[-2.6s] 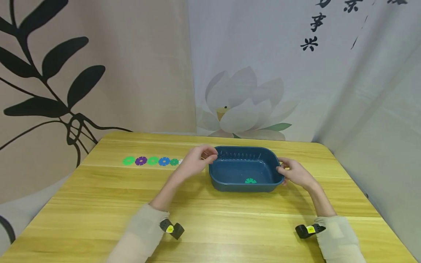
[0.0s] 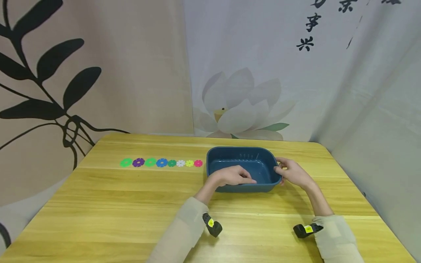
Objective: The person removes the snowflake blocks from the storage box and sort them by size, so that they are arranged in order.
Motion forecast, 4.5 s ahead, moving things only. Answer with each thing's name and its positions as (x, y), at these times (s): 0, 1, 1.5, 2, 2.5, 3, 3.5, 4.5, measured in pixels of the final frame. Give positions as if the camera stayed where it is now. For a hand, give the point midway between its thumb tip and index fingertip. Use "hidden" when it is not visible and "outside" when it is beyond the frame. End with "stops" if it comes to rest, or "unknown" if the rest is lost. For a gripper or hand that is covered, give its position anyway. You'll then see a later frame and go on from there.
large teal-green snowflake block: hidden hidden hidden (225, 182) (219, 162) (193, 155) (162, 154) (113, 158)
left hand: (248, 185) (232, 186) (232, 187) (225, 181) (218, 159) (190, 152) (156, 152) (108, 155)

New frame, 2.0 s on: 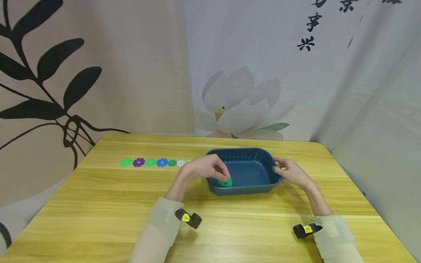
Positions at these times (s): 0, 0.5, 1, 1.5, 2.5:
large teal-green snowflake block: (226, 182) (220, 162) (193, 155) (162, 154) (113, 158)
left hand: (225, 181) (218, 159) (190, 152) (157, 152) (109, 155)

